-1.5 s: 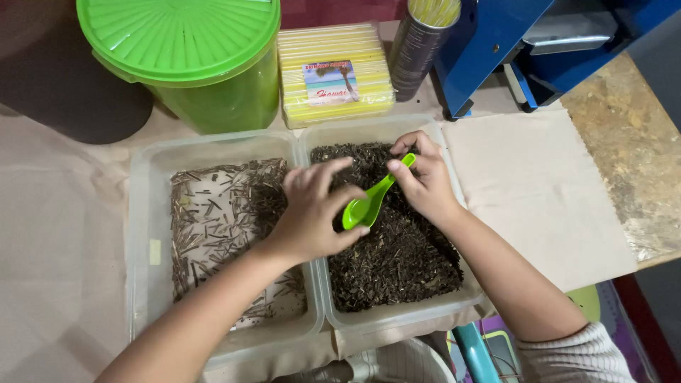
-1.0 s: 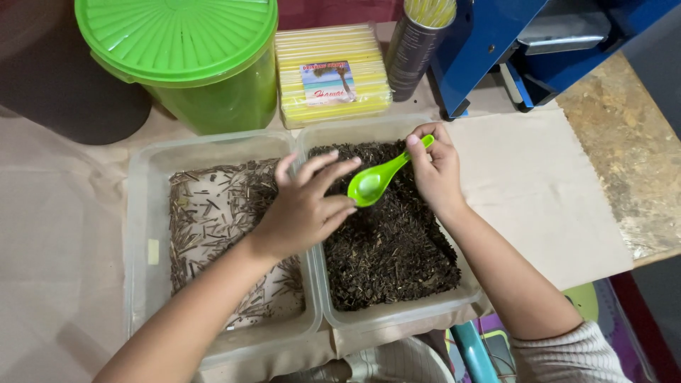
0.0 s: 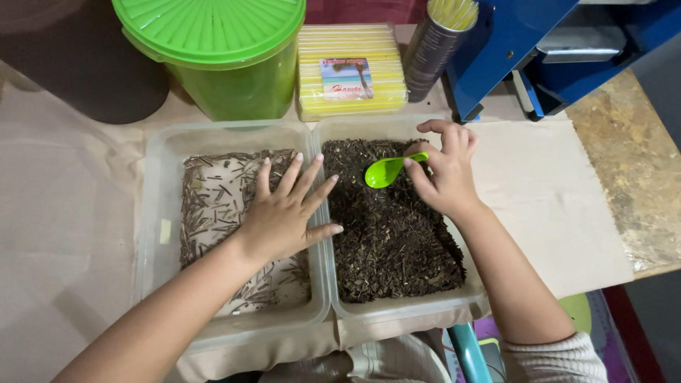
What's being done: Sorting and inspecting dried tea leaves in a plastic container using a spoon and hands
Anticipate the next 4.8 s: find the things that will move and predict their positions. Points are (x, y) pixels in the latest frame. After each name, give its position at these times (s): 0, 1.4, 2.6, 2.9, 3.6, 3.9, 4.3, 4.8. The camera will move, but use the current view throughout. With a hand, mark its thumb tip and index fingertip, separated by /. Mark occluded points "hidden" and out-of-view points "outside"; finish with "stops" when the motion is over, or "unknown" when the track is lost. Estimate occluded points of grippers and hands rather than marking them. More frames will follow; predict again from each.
green plastic spoon: (392, 168) (396, 184) (373, 188) (374, 187) (364, 166) (363, 181) (370, 161) (430, 174)
left hand: (341, 227)/(333, 178) (334, 216)/(329, 183) (346, 223)/(348, 212) (347, 220)/(347, 216) (340, 210)/(342, 208) (315, 170)/(312, 168) (334, 209)/(322, 161) (332, 209)/(324, 164)
right hand: (405, 157)/(411, 158) (403, 168)/(415, 168) (385, 161)/(384, 165) (386, 161)/(385, 165) (381, 160)/(379, 156) (369, 190)/(368, 181) (382, 174)/(373, 157) (436, 174)/(446, 172)

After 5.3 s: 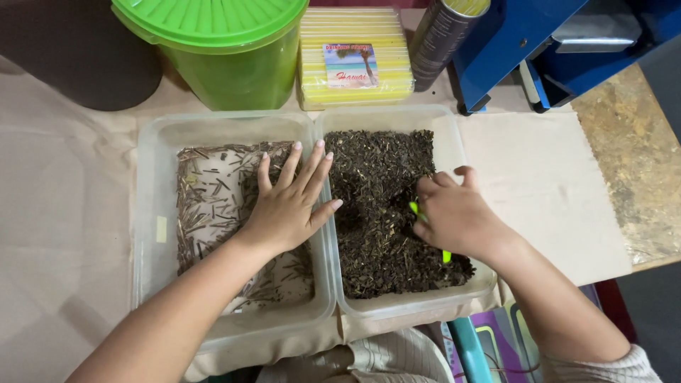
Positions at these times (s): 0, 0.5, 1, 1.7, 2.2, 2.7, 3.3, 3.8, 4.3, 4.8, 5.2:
green plastic spoon: (419, 214) (408, 170) (425, 233) (416, 175) (363, 262) (421, 159) (410, 144) (416, 152) (411, 157) (400, 160) (380, 171)
left hand: (338, 203)/(331, 157) (337, 202)/(332, 156) (337, 203)/(331, 156) (337, 203)/(331, 158) (337, 203)/(331, 157) (336, 203)/(331, 157) (337, 204)/(329, 158) (337, 203)/(331, 157) (340, 204)/(333, 156) (347, 194)/(346, 175) (351, 193)/(340, 194)
right hand: (416, 224)/(434, 226) (413, 164)/(419, 162) (412, 219)/(434, 234) (405, 163)/(429, 172) (345, 243)/(373, 244) (411, 142)/(435, 154) (419, 142)/(423, 137) (432, 143)/(436, 142) (426, 145)/(429, 149) (419, 135)/(415, 142) (392, 146)/(388, 150)

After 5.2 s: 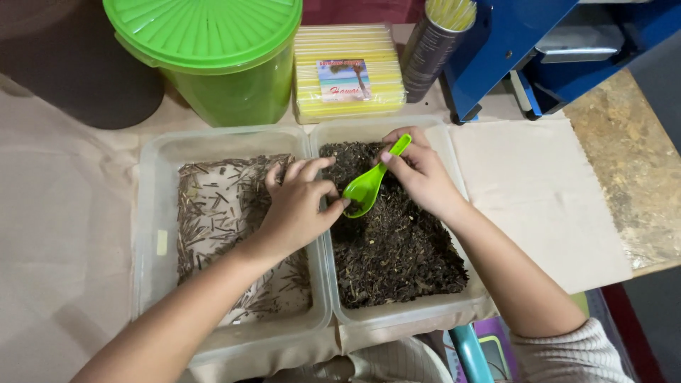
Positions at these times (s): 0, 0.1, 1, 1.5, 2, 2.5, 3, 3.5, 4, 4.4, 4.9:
green plastic spoon: (372, 181) (373, 181) (369, 149) (394, 162) (389, 167) (387, 169) (385, 171) (376, 181) stops
left hand: (344, 202)/(334, 203) (344, 201)/(335, 204) (339, 194)/(338, 196) (284, 189)/(290, 173) (333, 199)/(328, 181) (332, 200)/(327, 184) (342, 206)/(345, 188) (346, 213)/(348, 205) (347, 215)/(346, 213) (344, 210)/(345, 211) (342, 209)/(344, 212)
right hand: (384, 156)/(380, 160) (385, 158)/(378, 163) (382, 162)/(376, 146) (407, 143)/(406, 146) (395, 151)/(400, 152) (395, 153)/(399, 154) (397, 149)/(396, 155) (384, 158)/(380, 162) (381, 164)/(372, 166) stops

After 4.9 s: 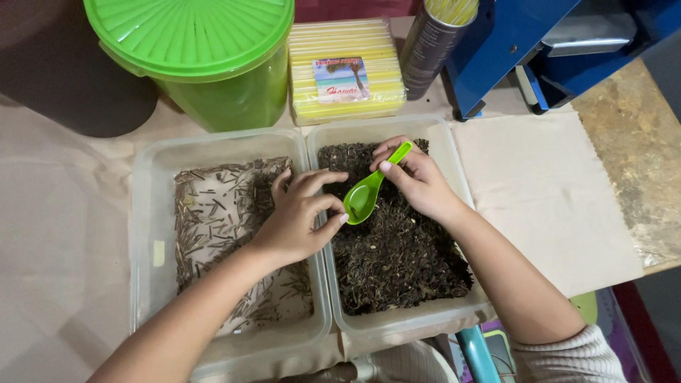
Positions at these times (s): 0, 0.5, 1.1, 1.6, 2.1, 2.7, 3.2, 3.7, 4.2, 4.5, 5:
green plastic spoon: (372, 186) (373, 185) (373, 188) (363, 176) (364, 212) (391, 161) (397, 169) (384, 174) (378, 185) (379, 184) (378, 153)
left hand: (341, 216)/(343, 218) (339, 226)/(341, 224) (350, 232)/(353, 224) (336, 204)/(330, 205) (324, 195)/(300, 165) (326, 198)/(302, 163) (325, 198)/(302, 164) (337, 205)/(333, 184) (342, 213)/(346, 207) (343, 211)/(346, 210) (311, 190)/(309, 188)
right hand: (383, 164)/(372, 166) (382, 164)/(373, 165) (381, 165)/(373, 165) (372, 174)/(368, 165) (368, 194)/(370, 195) (401, 159)/(401, 154) (406, 162)/(412, 157) (395, 156)/(398, 158) (387, 166)/(385, 166) (389, 164)/(387, 165) (386, 158)/(389, 148)

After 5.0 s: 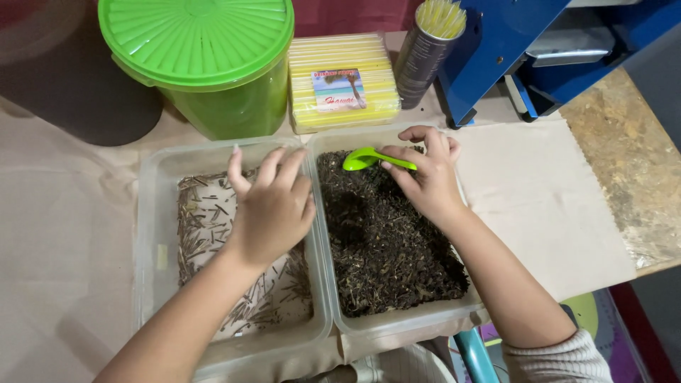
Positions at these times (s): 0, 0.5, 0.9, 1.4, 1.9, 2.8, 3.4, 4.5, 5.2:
green plastic spoon: (373, 157) (377, 155) (381, 177) (398, 135) (389, 146) (388, 159) (373, 185) (390, 151) (375, 161)
left hand: (310, 193)/(308, 191) (324, 206)/(322, 195) (323, 207)/(321, 200) (321, 206)/(321, 200) (322, 205)/(321, 197) (328, 208)/(331, 196) (343, 217)/(343, 217) (334, 215)/(332, 220) (285, 214)/(288, 193)
right hand: (382, 162)/(384, 152) (389, 157)/(388, 146) (386, 165)/(393, 164) (411, 139)/(411, 131) (392, 152)/(392, 143) (403, 143)/(402, 144) (383, 162)/(380, 165) (403, 138)/(399, 133) (384, 157)/(381, 148)

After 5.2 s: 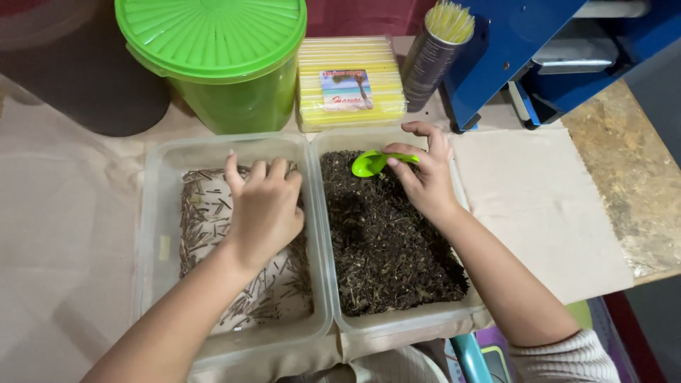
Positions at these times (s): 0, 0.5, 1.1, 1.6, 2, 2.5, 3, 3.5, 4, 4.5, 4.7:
green plastic spoon: (380, 161) (386, 163) (383, 181) (376, 191) (372, 173) (387, 155) (379, 178) (381, 164) (366, 168) (383, 165) (379, 182)
left hand: (288, 210)/(292, 189) (335, 214)/(327, 193) (352, 219)/(359, 202) (352, 229)/(352, 224) (347, 217)/(343, 217) (342, 207)/(341, 209) (298, 191)/(301, 177) (327, 202)/(318, 181) (326, 203)/(318, 181) (328, 199)/(337, 176) (330, 201)/(352, 186)
right hand: (389, 157)/(386, 147) (398, 156)/(396, 151) (394, 156)/(389, 162) (382, 168)/(376, 173) (378, 174)/(376, 164) (396, 155)/(399, 147) (385, 169)/(394, 169) (393, 156)/(406, 163) (371, 169)/(386, 176) (406, 146)/(407, 162) (398, 158)/(398, 174)

